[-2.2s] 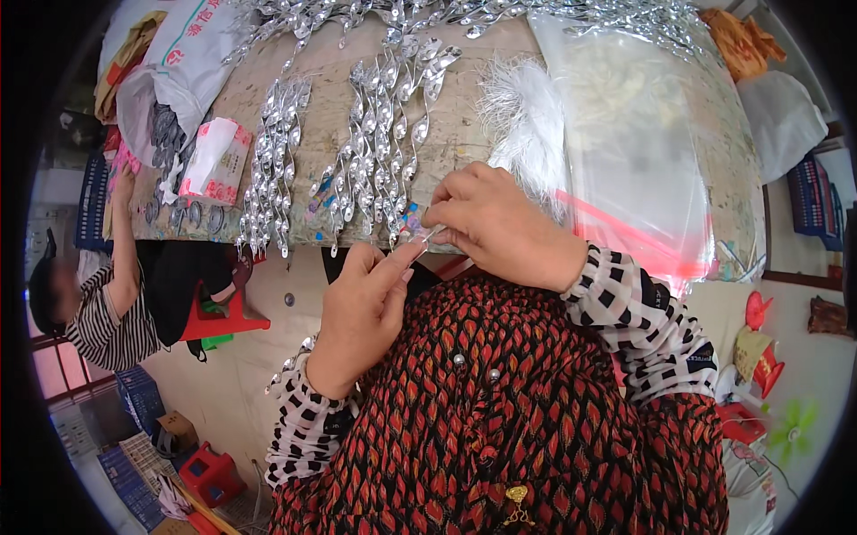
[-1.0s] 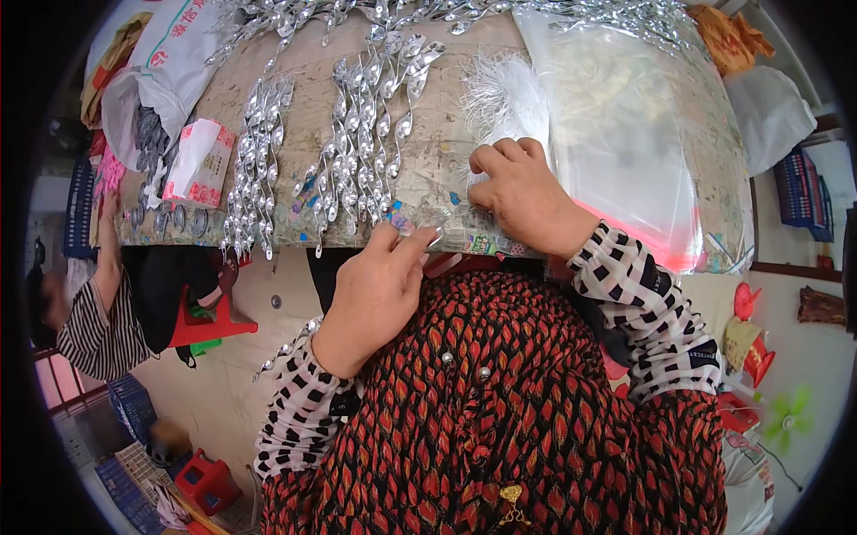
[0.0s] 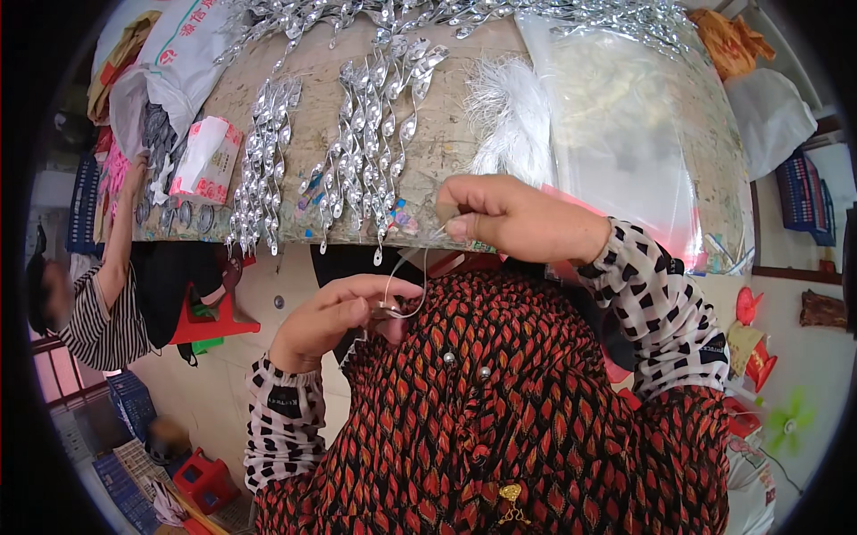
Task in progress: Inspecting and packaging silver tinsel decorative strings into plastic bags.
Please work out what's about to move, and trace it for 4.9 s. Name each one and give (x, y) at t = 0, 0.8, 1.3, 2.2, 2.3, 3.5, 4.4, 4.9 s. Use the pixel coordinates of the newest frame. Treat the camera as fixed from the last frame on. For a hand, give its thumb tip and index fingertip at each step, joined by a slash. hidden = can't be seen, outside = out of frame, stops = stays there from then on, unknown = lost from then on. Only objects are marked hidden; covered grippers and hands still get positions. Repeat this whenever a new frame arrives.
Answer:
silver spiral ornament: (364, 332) (366, 355) (366, 359) hidden hidden hidden hidden (343, 397)
thin silver thread: (407, 259) (446, 259) (444, 253) (447, 253) (447, 253) (412, 224) (424, 280) (418, 248)
left hand: (371, 298)/(412, 289) (435, 266)/(441, 267) (427, 262)/(435, 265) (429, 256)/(438, 262) (429, 257)/(438, 262) (399, 248)/(407, 238) (422, 273)/(424, 272) (395, 273)/(395, 276)
right hand: (450, 231)/(459, 228) (457, 258)/(457, 251) (460, 246)/(457, 248) (461, 246)/(460, 241) (461, 246)/(459, 241) (456, 260)/(442, 250) (431, 283)/(419, 245) (503, 130)/(523, 94)

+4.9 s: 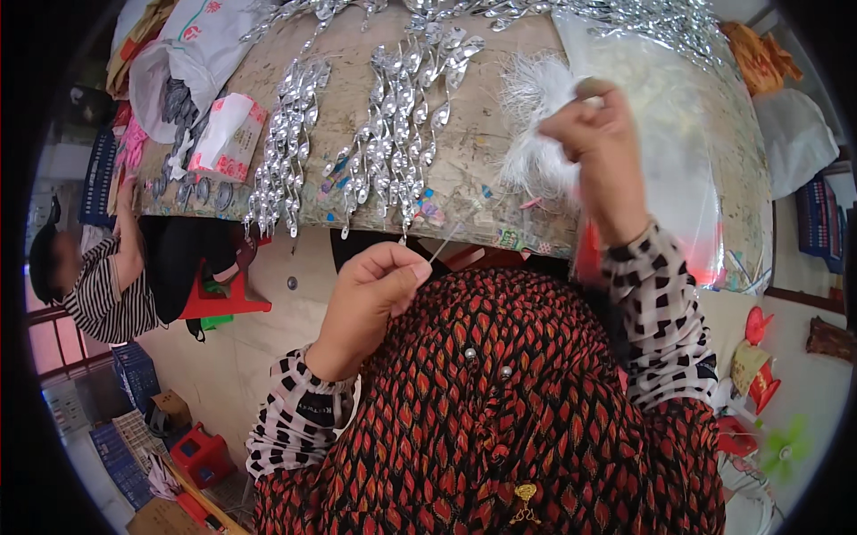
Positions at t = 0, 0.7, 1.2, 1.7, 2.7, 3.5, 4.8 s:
silver spiral ornament: (356, 388) (276, 160) (286, 128) hidden hidden hidden hidden
silver spiral ornament: (438, 120) (438, 120) (438, 120) (438, 120) (407, 164) (362, 216) (247, 178)
left hand: (420, 264)/(419, 268) (278, 152)/(285, 148) (311, 117)/(298, 100) (375, 126)/(359, 117) (401, 121)/(386, 94) (399, 174)/(409, 172) (277, 113)/(284, 111)
right hand: (541, 126)/(562, 92) (463, 232)/(455, 210) (459, 298)/(452, 287) (456, 233)/(454, 209) (423, 184)/(428, 150) (479, 92)/(489, 84) (500, 141)/(481, 104)

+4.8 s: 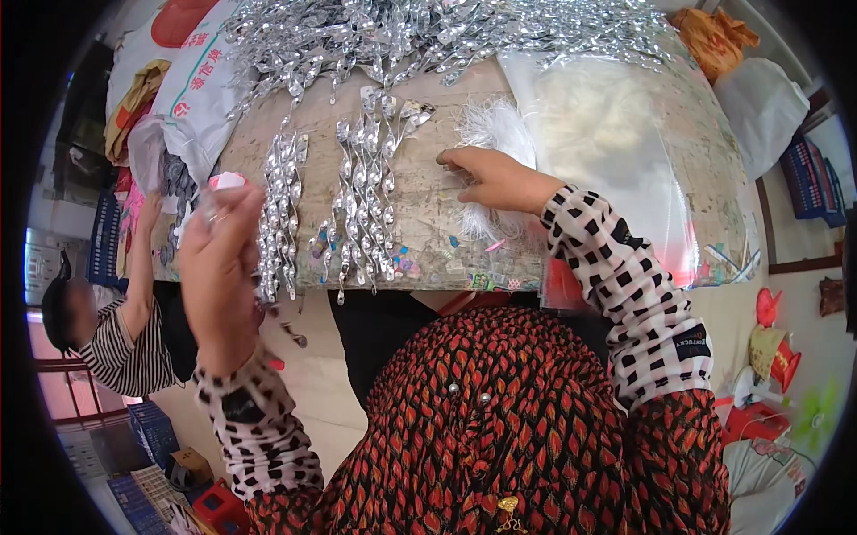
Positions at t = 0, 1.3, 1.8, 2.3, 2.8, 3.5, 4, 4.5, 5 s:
silver spiral ornament: (241, 254) (391, 293) (374, 295) (383, 299) (389, 297) (330, 264) (326, 311) (321, 335) (325, 346)
thin silver thread: hidden (417, 253) (425, 254) (418, 251) (427, 257) (393, 247) (394, 260) (405, 273) (422, 287)
left hand: (259, 198)/(264, 195) (418, 289)/(424, 278) (390, 276)/(408, 258) (401, 285)/(412, 258) (410, 296)/(407, 256) (348, 282)/(343, 243) (368, 305)/(369, 269) (383, 313)/(395, 282) (396, 322)/(407, 292)
right hand: (463, 191)/(441, 159) (428, 255)/(430, 255) (439, 263)/(440, 267) (435, 264)/(434, 270) (435, 268)/(436, 250) (442, 257)/(430, 238) (424, 216)/(408, 198) (424, 267)/(416, 260) (448, 285)/(439, 281)

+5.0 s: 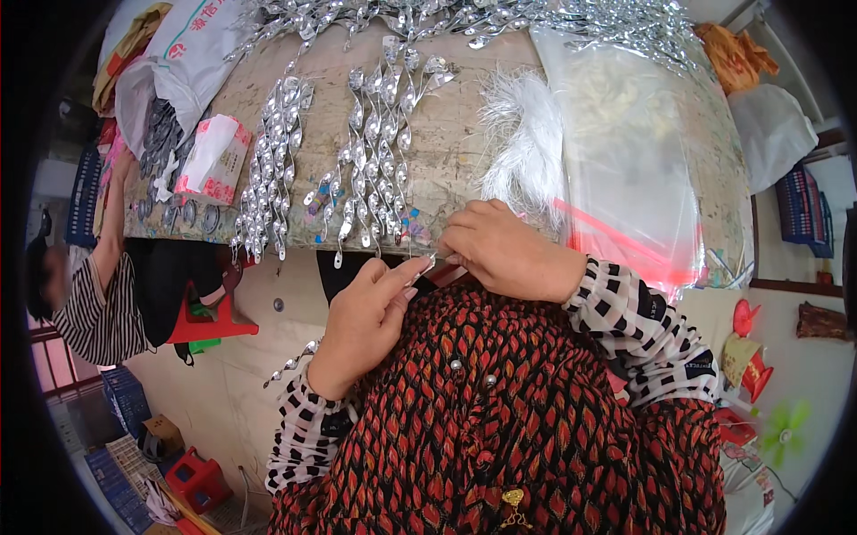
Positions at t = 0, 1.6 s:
silver spiral ornament: (345, 324) (377, 318)
right hand: (464, 256)/(455, 251) (476, 228)/(470, 225)

